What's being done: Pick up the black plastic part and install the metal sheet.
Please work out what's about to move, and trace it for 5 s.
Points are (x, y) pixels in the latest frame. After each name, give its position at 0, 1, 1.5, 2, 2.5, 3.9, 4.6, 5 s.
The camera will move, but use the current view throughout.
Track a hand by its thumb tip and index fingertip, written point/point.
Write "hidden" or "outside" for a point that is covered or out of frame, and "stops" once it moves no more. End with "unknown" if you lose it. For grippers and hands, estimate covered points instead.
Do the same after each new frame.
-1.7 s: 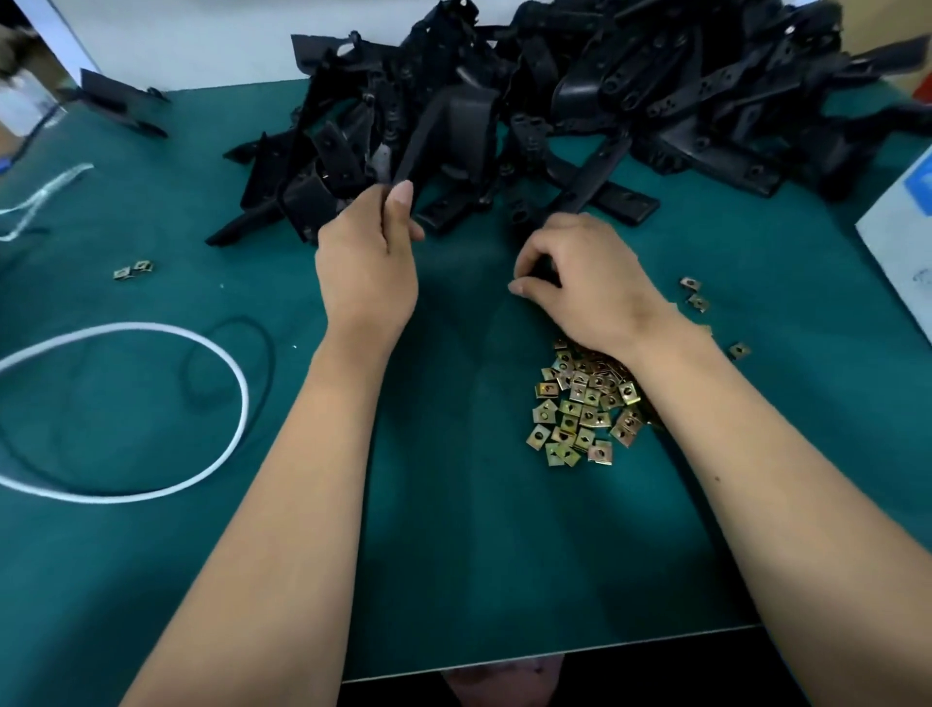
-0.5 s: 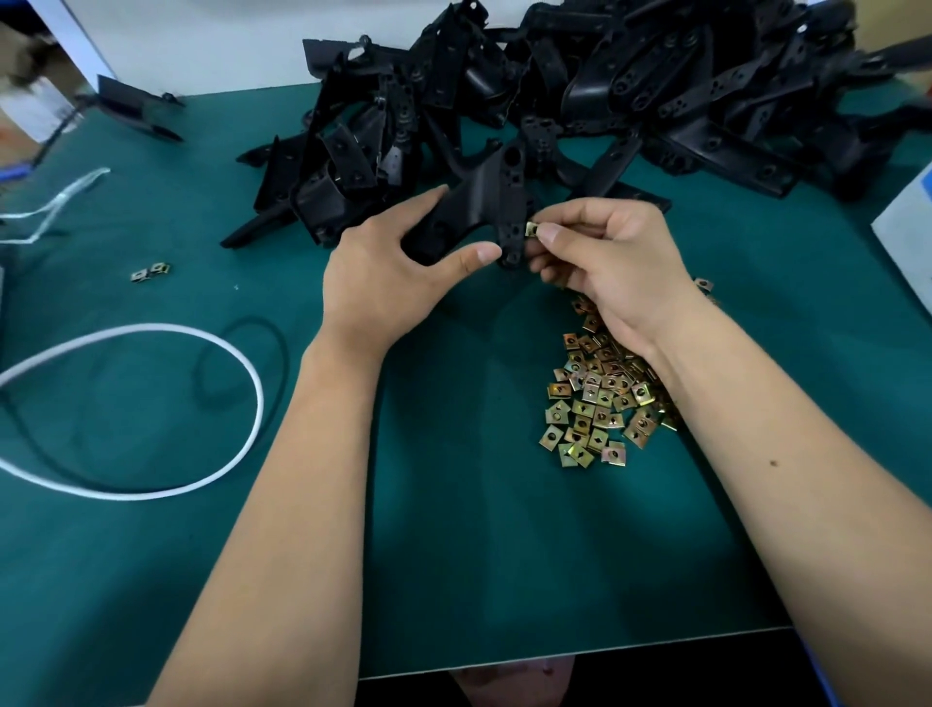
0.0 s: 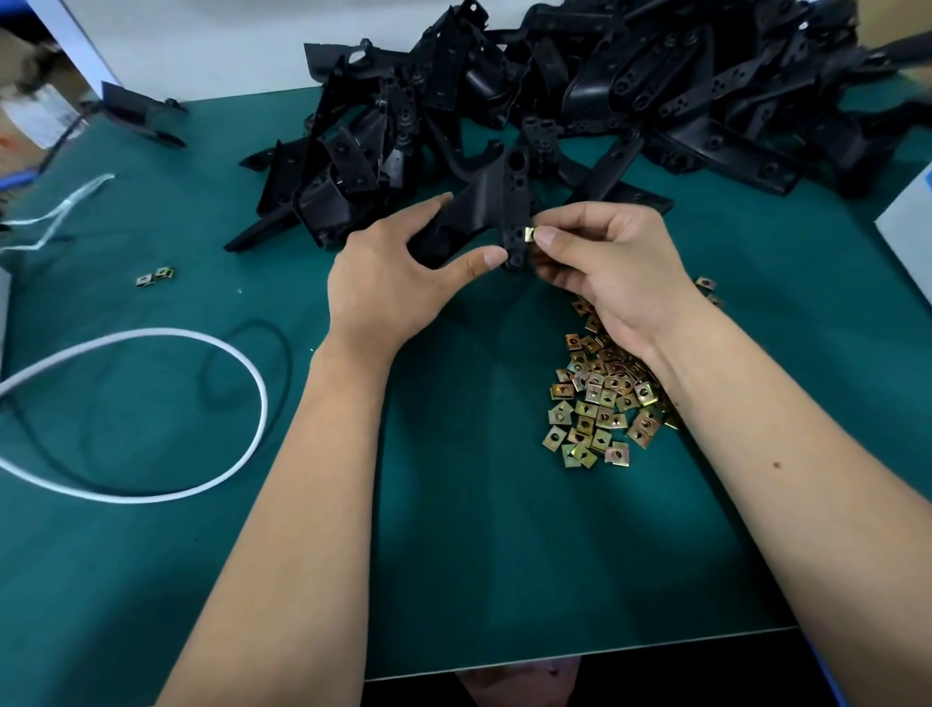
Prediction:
black plastic part: (478, 207) (496, 193) (504, 213) (519, 226) (508, 229) (517, 256) (525, 274) (526, 265)
brass metal clip: (530, 233) (531, 238) (528, 239) (547, 245) (535, 242) (545, 266) (553, 288) (553, 275)
brass metal clip: hidden hidden hidden hidden (570, 242) (565, 223) (556, 243) (553, 230)
left hand: (508, 239)/(452, 186) (523, 253)/(472, 173) (546, 281)/(488, 161) (559, 283)/(512, 189) (548, 281)/(502, 187) (554, 308)/(517, 205) (551, 333)/(535, 218) (559, 316)/(525, 205)
right hand: (537, 239)/(533, 230) (535, 241)/(553, 217) (634, 216)/(614, 216) (595, 249)/(598, 243) (573, 252)/(560, 234) (575, 230)/(577, 205) (562, 246)/(572, 213) (572, 221)/(574, 214)

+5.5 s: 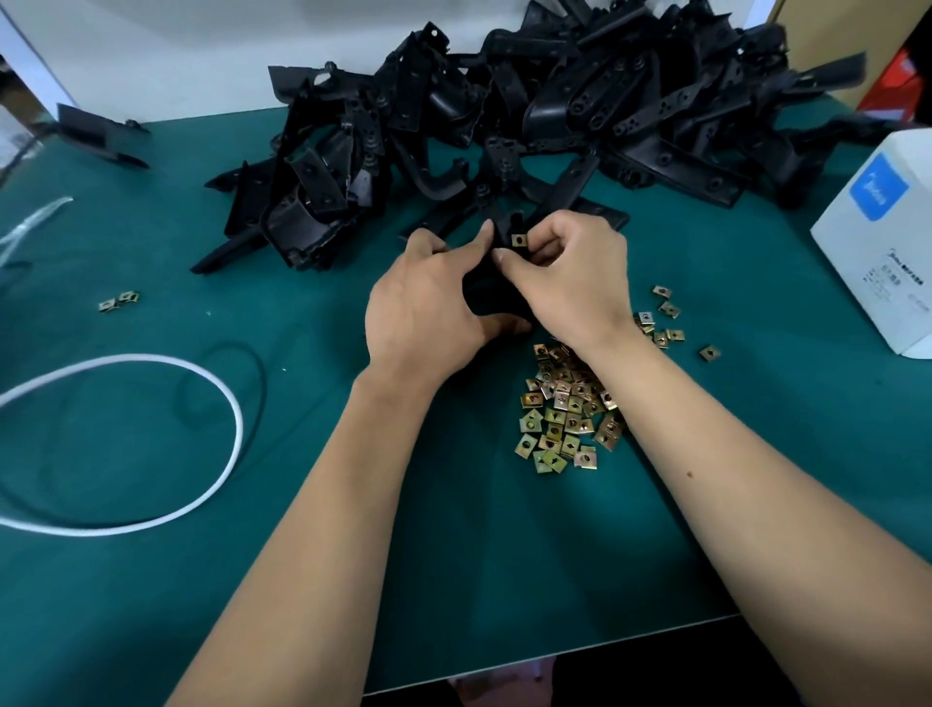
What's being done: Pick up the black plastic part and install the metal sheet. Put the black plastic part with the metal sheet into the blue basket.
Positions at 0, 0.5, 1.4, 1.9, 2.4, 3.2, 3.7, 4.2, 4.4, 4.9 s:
black plastic part: (488, 280) (488, 244) outside outside hidden hidden hidden hidden hidden hidden
black plastic part: (565, 189) (565, 189) (565, 189) (565, 189) (565, 189) (565, 189) (541, 193) (522, 214) (468, 174) (381, 194)
brass metal clip: (518, 241) (508, 220) (835, 588) outside hidden hidden hidden hidden hidden hidden
left hand: (529, 318)/(486, 220) (499, 295)/(469, 200) outside outside outside (368, 265)/(331, 226) (356, 229)/(348, 220) (434, 221)/(438, 251) (419, 192)/(477, 242) (432, 242)/(416, 225)
right hand: (498, 248)/(521, 253) (493, 263)/(507, 232) outside outside outside (424, 304)/(443, 287) (483, 272)/(475, 250) (491, 261)/(498, 239) (478, 238)/(487, 219) (528, 283)/(531, 273)

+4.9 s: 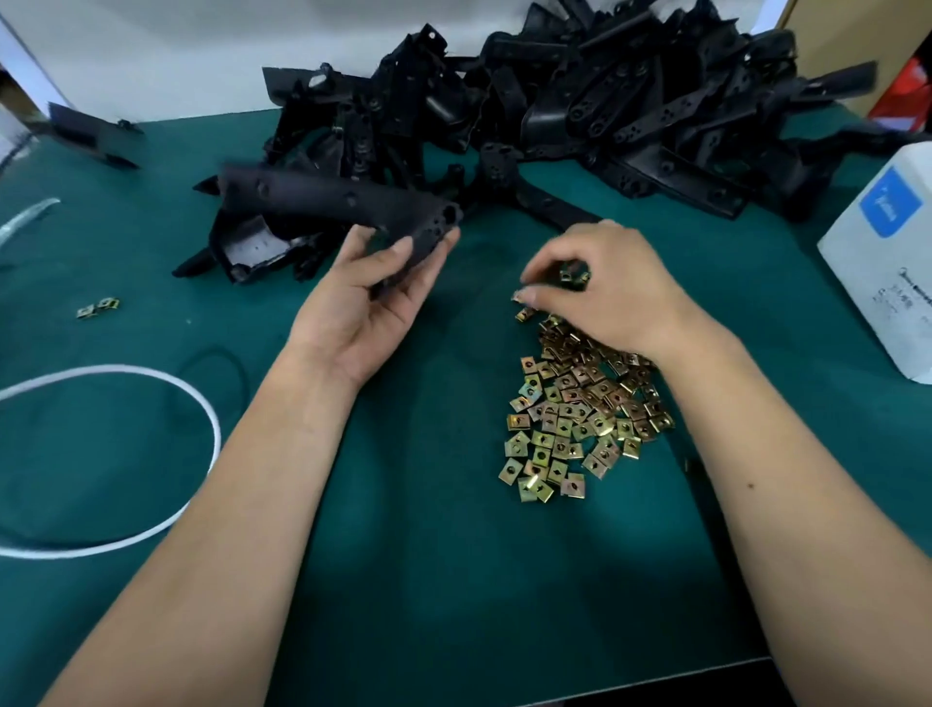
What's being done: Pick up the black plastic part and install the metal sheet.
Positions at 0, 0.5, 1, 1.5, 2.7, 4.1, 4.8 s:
black plastic part: (364, 204) (363, 230) (378, 244) (379, 242) (391, 235) (366, 257) (373, 258)
brass metal clip: (520, 297) (503, 277) (483, 252) (462, 259) (457, 268) (437, 290) (442, 295)
left hand: (421, 253)/(404, 235) (419, 235)/(417, 243) (424, 224)/(433, 246) (436, 223)/(452, 246) (464, 237)/(465, 265) (430, 229)/(449, 240) (438, 235)/(459, 242)
right hand: (522, 297)/(525, 287) (494, 257)/(499, 256) (478, 265)/(474, 252) (471, 264)/(464, 249) (468, 268)/(493, 245) (484, 254)/(484, 242) (476, 257)/(476, 247)

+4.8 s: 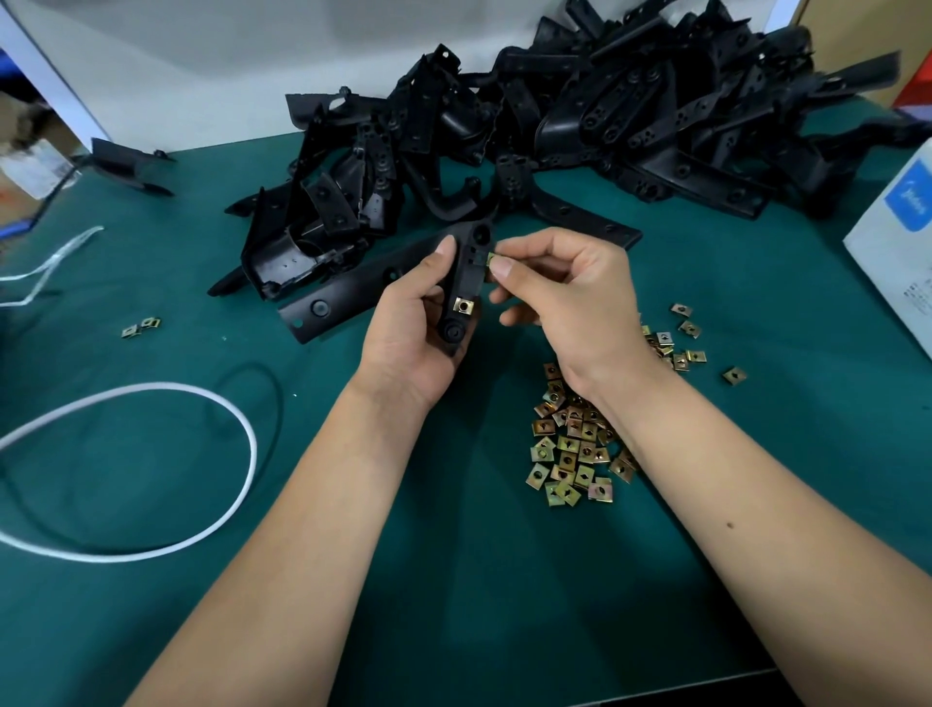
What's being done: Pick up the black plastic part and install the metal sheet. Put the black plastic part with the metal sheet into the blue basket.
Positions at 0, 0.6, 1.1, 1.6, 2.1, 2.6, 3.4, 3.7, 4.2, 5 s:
black plastic part: (396, 273) (392, 272) (398, 272) (400, 271) (406, 274) (477, 248) outside outside hidden hidden
black plastic part: (282, 264) (282, 264) (282, 264) (282, 264) (282, 264) (282, 264) hidden hidden hidden (258, 247)
brass metal clip: (463, 306) (458, 304) (462, 308) (464, 311) (472, 314) (559, 280) hidden hidden hidden hidden
brass metal clip: (492, 259) (489, 256) (488, 263) (490, 264) (485, 265) (578, 222) hidden hidden hidden hidden
left hand: (458, 248)/(479, 254) (455, 245)/(474, 256) (455, 250)/(481, 258) (463, 250)/(475, 267) (473, 252)/(479, 258) (541, 239)/(548, 243) outside outside outside (246, 276)/(233, 266)
right hand: (496, 268)/(496, 258) (501, 264)/(496, 254) (493, 269)/(492, 259) (495, 269)/(495, 279) (488, 270)/(498, 289) (586, 227)/(577, 244) outside outside outside (293, 315)/(262, 263)

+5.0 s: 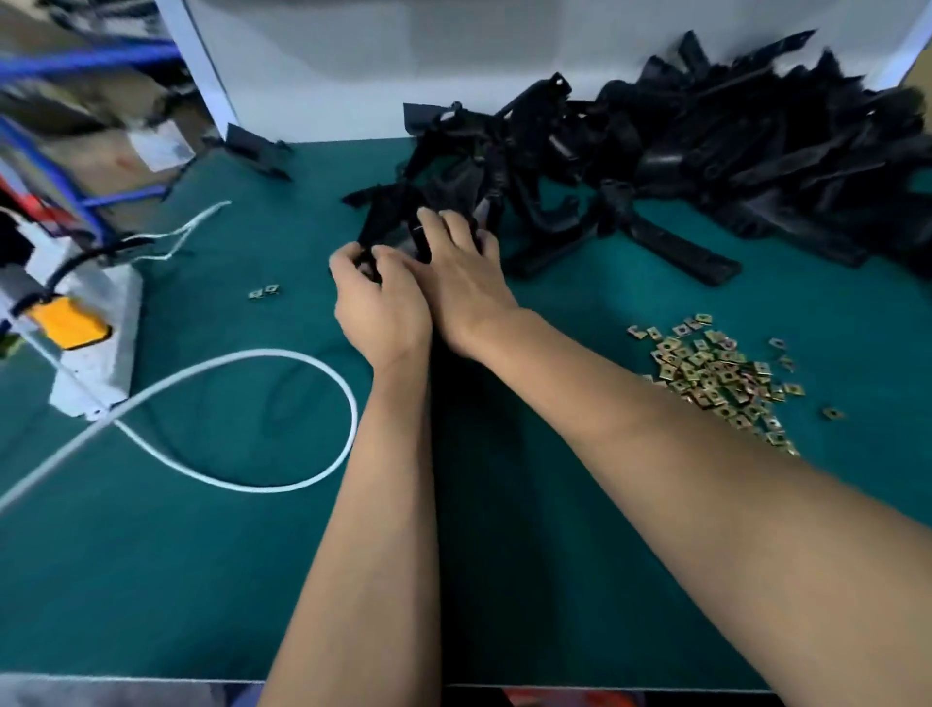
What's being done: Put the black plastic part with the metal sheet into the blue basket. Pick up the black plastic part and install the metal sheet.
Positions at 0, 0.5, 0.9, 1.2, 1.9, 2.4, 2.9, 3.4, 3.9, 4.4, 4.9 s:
black plastic part: (400, 233) (461, 228) (563, 241) (599, 289) (516, 267) (539, 262) (539, 260) (542, 260) (551, 260) (562, 261) (520, 260)
brass metal clip: hidden hidden hidden hidden hidden (608, 275) (606, 278) (606, 280) (607, 279) (606, 277) (566, 254)
left hand: (377, 258)/(363, 248) (430, 244)/(441, 251) (589, 279)/(577, 273) (604, 319)/(599, 306) (559, 274)/(570, 265) (577, 267)/(585, 270) (579, 271)/(581, 270) (589, 273)/(582, 263) (592, 271)/(598, 267) (605, 275)/(602, 276) (552, 252)/(575, 256)
right hand: (405, 298)/(385, 249) (524, 241)/(498, 222) (595, 262)/(603, 252) (650, 245)/(645, 265) (632, 284)/(633, 279) (620, 275)/(602, 285) (614, 286)/(604, 276) (606, 292)/(612, 281) (612, 282)/(613, 277) (611, 285)/(630, 270) (669, 291)/(672, 302)

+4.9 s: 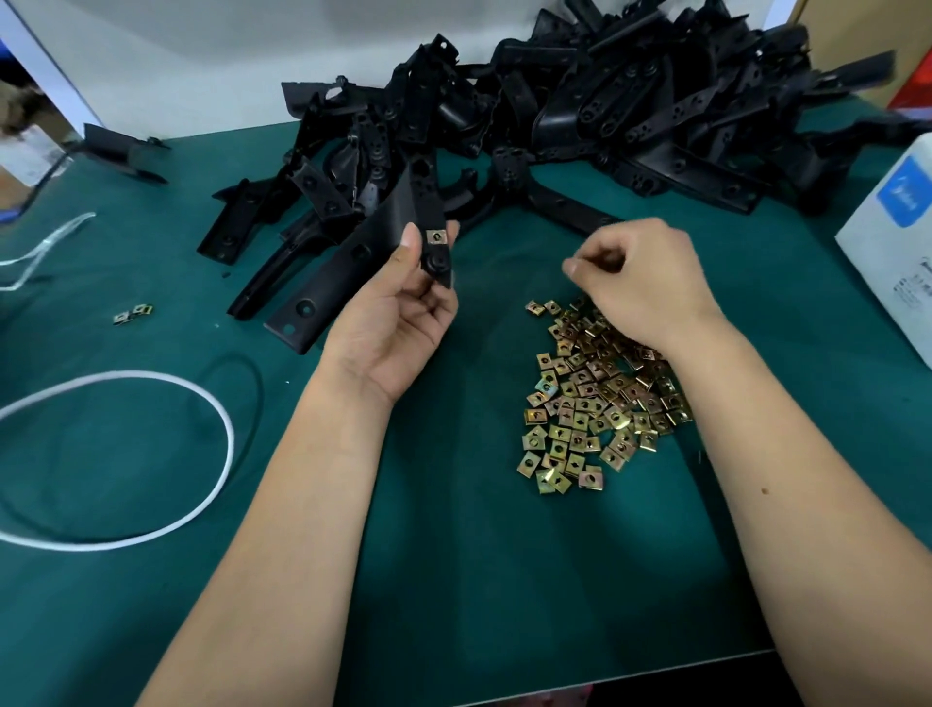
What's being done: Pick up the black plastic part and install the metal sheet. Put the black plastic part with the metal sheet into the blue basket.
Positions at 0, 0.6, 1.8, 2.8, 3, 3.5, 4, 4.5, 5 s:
black plastic part: (364, 252) (390, 249) (416, 262) (418, 265) (418, 263) (688, 234) outside outside hidden
brass metal clip: (437, 236) (463, 251) (490, 285) (493, 297) (492, 296) (690, 495) (892, 698) outside hidden
brass metal clip: hidden hidden (511, 238) (506, 250) (504, 248) (707, 455) (918, 670) outside hidden
left hand: (422, 236)/(446, 238) (451, 249)/(476, 255) (485, 261)/(502, 275) (494, 275)/(507, 288) (493, 273)/(504, 285) (757, 263)/(715, 294) outside outside outside
right hand: (562, 262)/(567, 273) (524, 256)/(525, 254) (516, 231)/(511, 252) (515, 259)/(512, 269) (512, 260)/(507, 268) (790, 206)/(761, 269) outside outside outside

